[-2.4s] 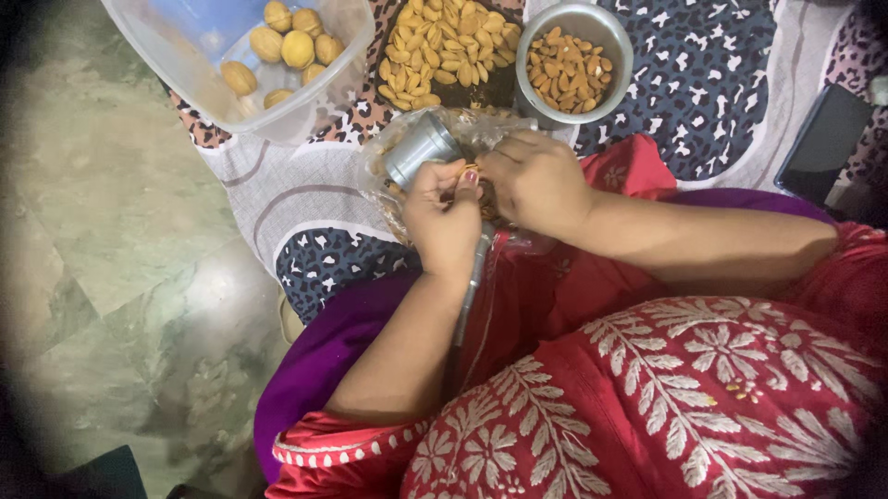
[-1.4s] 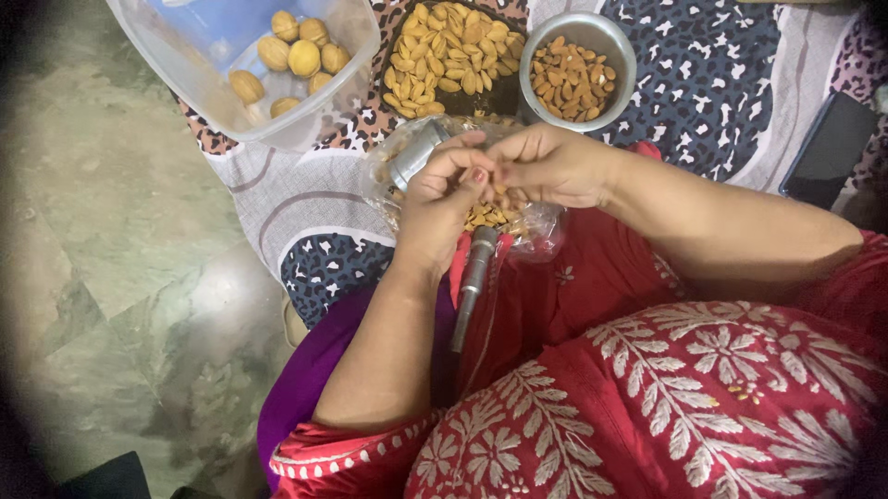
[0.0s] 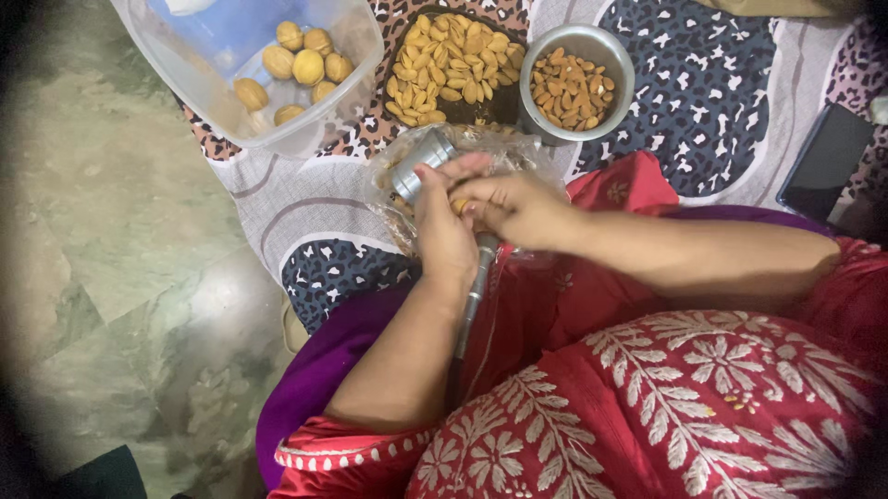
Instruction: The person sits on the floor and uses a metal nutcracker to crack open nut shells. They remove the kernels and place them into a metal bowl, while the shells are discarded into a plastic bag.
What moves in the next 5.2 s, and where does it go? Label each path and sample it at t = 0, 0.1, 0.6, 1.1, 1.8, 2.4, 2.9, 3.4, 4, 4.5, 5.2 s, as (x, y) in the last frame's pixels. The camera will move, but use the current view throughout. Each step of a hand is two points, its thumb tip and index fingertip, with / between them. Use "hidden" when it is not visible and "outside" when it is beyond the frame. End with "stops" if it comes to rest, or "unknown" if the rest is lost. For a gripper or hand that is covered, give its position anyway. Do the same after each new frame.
almond: (461, 205) (462, 213) (468, 186) (473, 160) (478, 157) (475, 170) (467, 177) (464, 188) (452, 166) (465, 159) (479, 167)
left hand: (418, 170)/(475, 162) (419, 174)/(472, 184) (436, 164)/(461, 195) (455, 163)/(457, 149) (471, 166)/(468, 149) (463, 169)/(466, 168) (456, 172)/(461, 177) (450, 179)/(455, 181) (435, 161)/(442, 163) (450, 163)/(454, 155) (470, 175)/(470, 160)
right hand: (468, 210)/(451, 204) (465, 222)/(446, 217) (472, 230)/(461, 227) (477, 171)/(469, 145) (485, 166)/(479, 148) (479, 180)/(487, 164) (476, 184)/(487, 174) (479, 195)/(486, 186) (481, 207)/(491, 203) (481, 170)/(470, 145) (483, 162)/(476, 165)

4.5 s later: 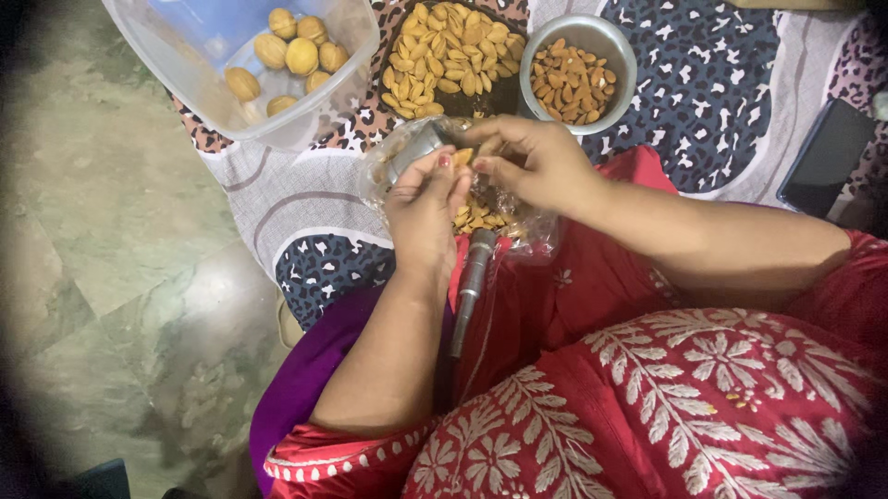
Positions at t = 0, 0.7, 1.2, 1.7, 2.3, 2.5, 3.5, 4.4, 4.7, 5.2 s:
almond: (462, 157) (477, 165) (473, 166) (490, 146) (472, 150) (462, 167) (419, 172) (435, 169) (445, 156) hidden
left hand: (446, 160)/(451, 152) (467, 172)/(467, 158) (471, 176)/(468, 165) (504, 195)/(495, 203) (439, 163)/(457, 156) (448, 162)/(462, 156) (422, 180)/(419, 149) (442, 166)/(435, 151) (449, 166)/(444, 146) (471, 176)/(458, 144)
right hand: (478, 168)/(467, 142) (480, 160)/(474, 162) (476, 163)/(463, 170) (491, 128)/(480, 155) (481, 163)/(457, 152) (474, 170)/(457, 155) (496, 208)/(489, 199) (522, 244)/(517, 240) (489, 202)/(481, 191) (522, 115)/(518, 104)

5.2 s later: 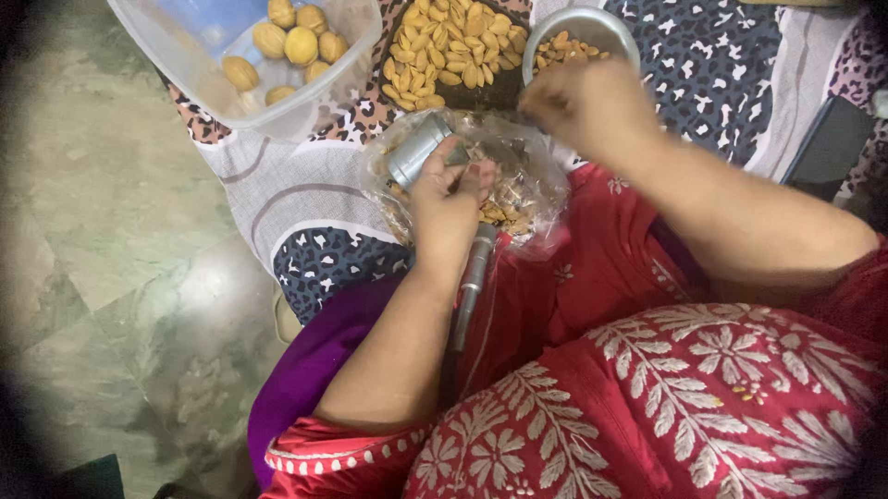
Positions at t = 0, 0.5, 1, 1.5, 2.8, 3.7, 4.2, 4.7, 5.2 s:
almond: hidden hidden hidden (494, 146) (463, 168) (476, 156) (508, 182) (515, 191) (478, 160)
left hand: (476, 170)/(462, 138) (476, 164)/(478, 149) (455, 148)/(441, 126) (476, 155)/(474, 142) (478, 164)/(468, 146) (475, 156)/(476, 139) (495, 177)/(500, 170) (501, 189)/(506, 180) (466, 159)/(475, 145)
right hand: (528, 108)/(524, 97) (462, 72)/(454, 66) (461, 96)/(474, 86) (496, 157)/(483, 141) (470, 172)/(457, 174) (478, 154)/(466, 133) (499, 199)/(501, 170) (496, 219)/(523, 180) (480, 179)/(489, 159)

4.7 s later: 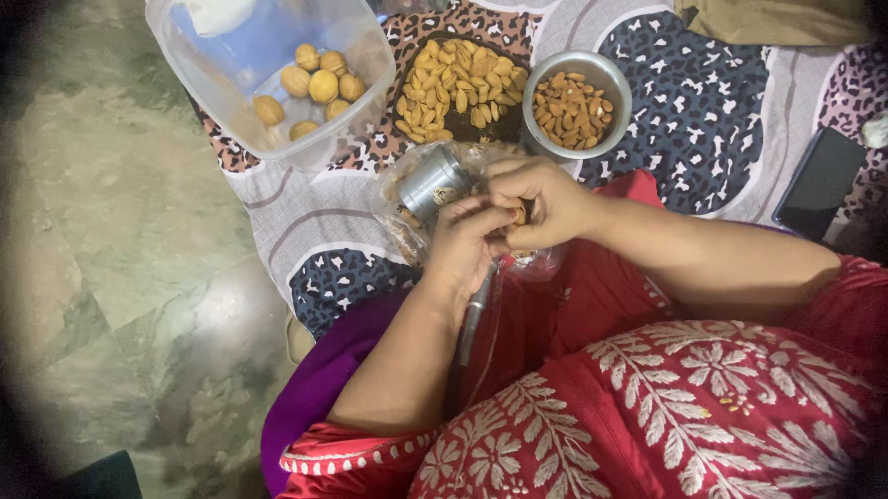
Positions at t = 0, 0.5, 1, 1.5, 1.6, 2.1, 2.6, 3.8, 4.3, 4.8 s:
almond: (520, 213) (486, 184) (477, 181) (481, 175) (487, 176) (493, 174) (499, 171) (484, 189) (484, 174) (483, 175)
left hand: (507, 212)/(512, 203) (475, 183)/(483, 170) (467, 184)/(473, 173) (479, 180)/(478, 171) (481, 189)/(480, 176) (473, 187)/(475, 173) (494, 214)/(501, 218) (470, 190)/(476, 174) (476, 185)/(479, 169) (475, 186)/(470, 169)
right hand: (502, 240)/(527, 204) (487, 202)/(496, 183) (490, 182)/(481, 170) (488, 173)/(481, 182) (491, 169)/(486, 183) (483, 177)/(486, 199) (498, 150)/(494, 180) (495, 198)/(476, 180) (494, 170)/(488, 160) (492, 184)/(486, 170)

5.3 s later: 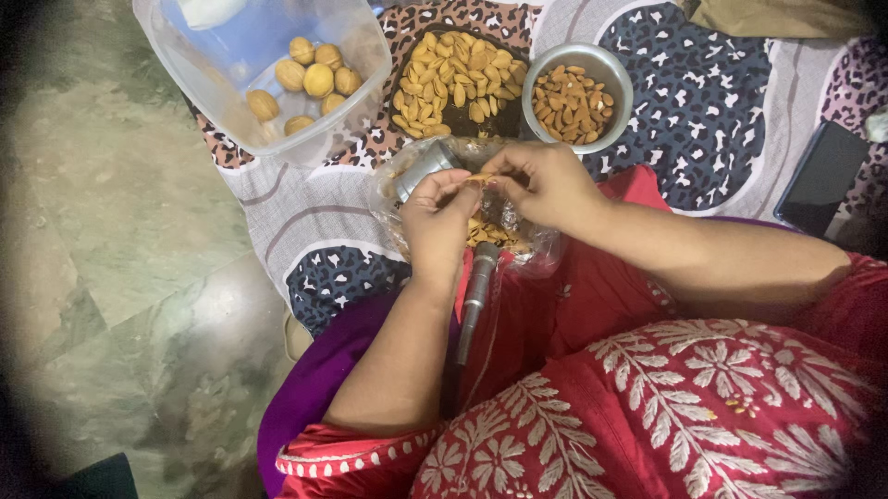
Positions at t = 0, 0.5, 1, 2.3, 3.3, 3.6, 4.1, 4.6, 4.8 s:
small steel mortar cup: (422, 168) (422, 168) (422, 168) (425, 176) (401, 183) (407, 186) (403, 183) (389, 167) (390, 164)
metal pestle: (473, 302) (473, 302) (473, 302) (473, 302) (496, 279) (520, 230) (502, 197) (455, 272) (455, 307)
almond: (480, 179) (457, 167) hidden hidden hidden hidden hidden hidden hidden
left hand: (472, 187)/(468, 173) (448, 175)/(447, 164) (465, 185)/(460, 167) (454, 189)/(413, 140) (445, 178)/(393, 138) (441, 181)/(399, 135) (440, 176)/(397, 136) (428, 168)/(371, 132) (429, 166)/(370, 133)
right hand: (497, 185)/(488, 174) (493, 188)/(481, 166) (567, 108)/(568, 75) (491, 207)/(479, 193) (505, 282)/(492, 277) (581, 249)/(600, 248) (557, 217)/(573, 222) (484, 300)/(478, 291) (478, 349)/(443, 317)

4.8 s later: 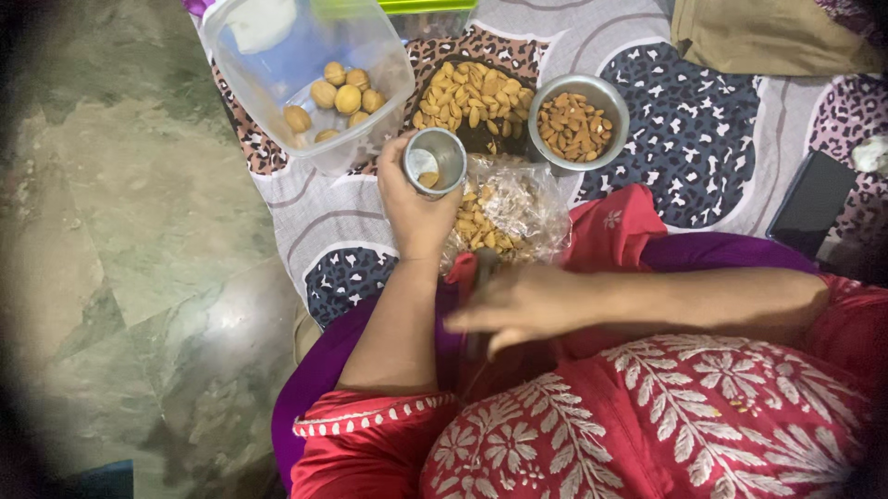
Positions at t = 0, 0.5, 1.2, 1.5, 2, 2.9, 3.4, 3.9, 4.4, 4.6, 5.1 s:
small steel mortar cup: (434, 162) (474, 177) (443, 176) (444, 178) (444, 178) (444, 178) (444, 178) (444, 178) (448, 183) (440, 180) (444, 189)
almond: (429, 179) (519, 220) (498, 196) (492, 186) (498, 187) (503, 184) (498, 187) hidden hidden hidden hidden
left hand: (460, 172)/(412, 138) (494, 201)/(517, 173) (491, 196)/(491, 173) (497, 191)/(495, 174) (494, 191)/(495, 180) (487, 193)/(486, 185) (491, 192)/(493, 179) (488, 216)/(495, 195) (470, 214)/(438, 158) (468, 212)/(439, 161) (461, 213)/(432, 180)
right hand: (496, 341)/(465, 310) (511, 184)/(493, 206) (506, 189)/(496, 191) (507, 186)/(500, 183) (507, 184)/(500, 185) (519, 173)/(508, 176) (508, 190)/(503, 179) (585, 132)/(584, 113) (513, 139)/(490, 136) (504, 138)/(494, 140) (517, 190)/(522, 169)

